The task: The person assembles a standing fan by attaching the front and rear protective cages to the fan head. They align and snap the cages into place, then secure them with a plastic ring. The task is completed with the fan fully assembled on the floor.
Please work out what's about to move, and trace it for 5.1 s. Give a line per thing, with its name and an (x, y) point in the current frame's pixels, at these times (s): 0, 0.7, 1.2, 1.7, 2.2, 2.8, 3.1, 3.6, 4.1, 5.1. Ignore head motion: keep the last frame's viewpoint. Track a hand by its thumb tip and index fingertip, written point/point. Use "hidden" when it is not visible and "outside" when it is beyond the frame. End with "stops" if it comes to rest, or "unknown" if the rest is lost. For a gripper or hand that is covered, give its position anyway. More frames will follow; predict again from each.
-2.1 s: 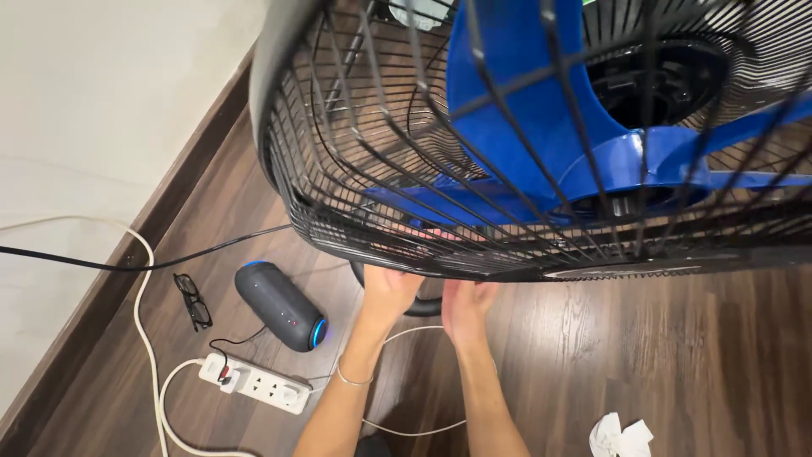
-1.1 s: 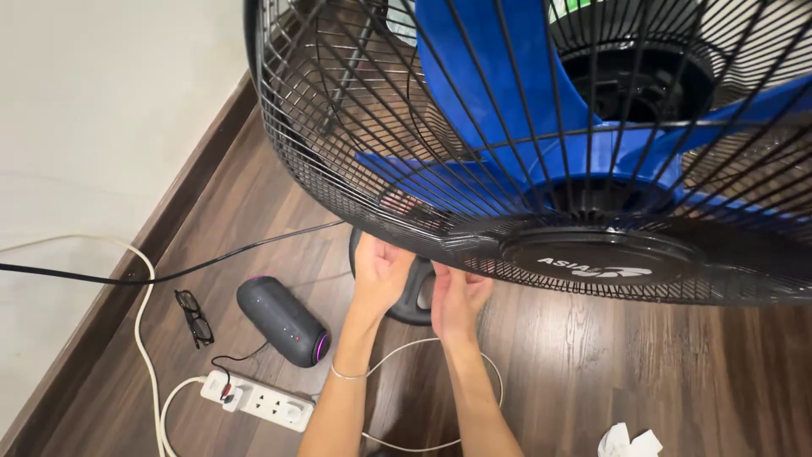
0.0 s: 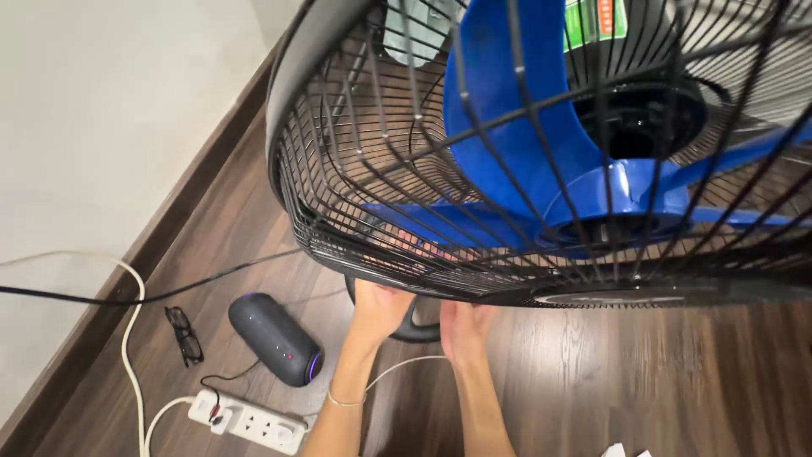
black standing fan with blue blades: (596, 184) (553, 191) (526, 187) (559, 186) (572, 178) (605, 179) (627, 153) (665, 164) outside (658, 156)
left hand: (417, 270)/(416, 252) (399, 297)/(409, 242) (378, 289)/(383, 248) (386, 289)/(399, 248) (417, 279)/(409, 260) (268, 212)/(300, 147) (275, 195)/(310, 133) (188, 218)/(292, 121) outside unknown
right hand: (457, 277)/(479, 250) (572, 285)/(548, 256) (588, 281)/(553, 255) (625, 288)/(566, 247) (611, 259)/(583, 240) outside outside outside outside outside

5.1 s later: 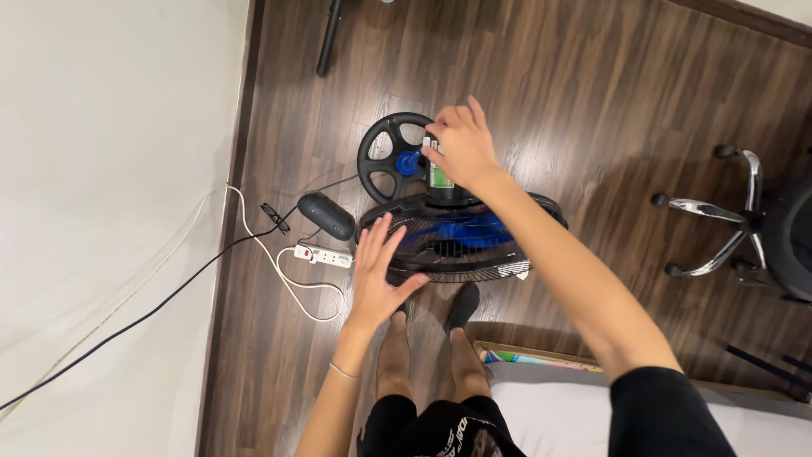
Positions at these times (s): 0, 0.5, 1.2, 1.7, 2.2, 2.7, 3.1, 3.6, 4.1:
black standing fan with blue blades: (444, 218) (422, 196) (422, 196) (422, 196) (422, 196) hidden hidden hidden hidden
left hand: (429, 279)/(403, 226) (345, 262)/(344, 250) (407, 319)/(408, 298) (456, 447)/(439, 397) outside outside outside outside outside
right hand: (431, 154)/(436, 134) (535, 246)/(512, 242) (481, 319)/(450, 295) (473, 446)/(448, 397) outside outside outside outside outside

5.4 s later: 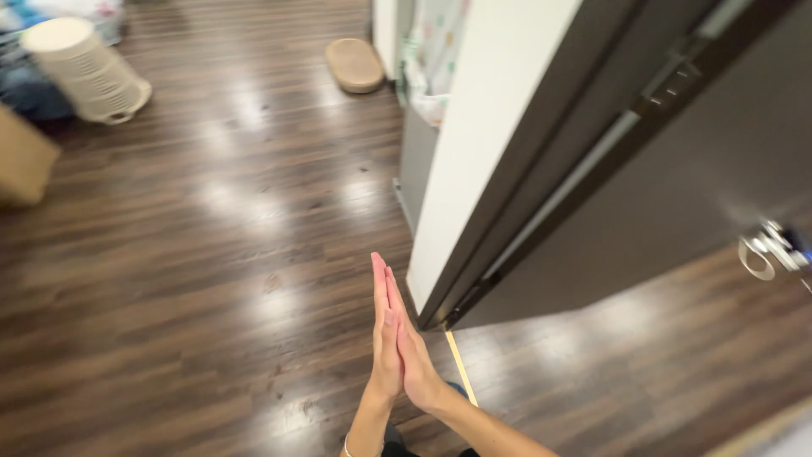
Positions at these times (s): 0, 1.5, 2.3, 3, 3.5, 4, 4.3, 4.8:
left hand: (392, 310)/(380, 261) (415, 305)/(405, 255) (309, 329)/(296, 290) (237, 246)/(219, 227) (182, 222)/(172, 210) (172, 230)/(174, 222) (183, 264)/(183, 259) (198, 312)/(191, 312)
right hand: (400, 316)/(392, 271) (435, 308)/(421, 277) (323, 328)/(311, 290) (252, 242)/(234, 223) (198, 225)/(187, 211) (183, 230)/(183, 222) (213, 250)/(213, 250) (249, 287)/(256, 282)

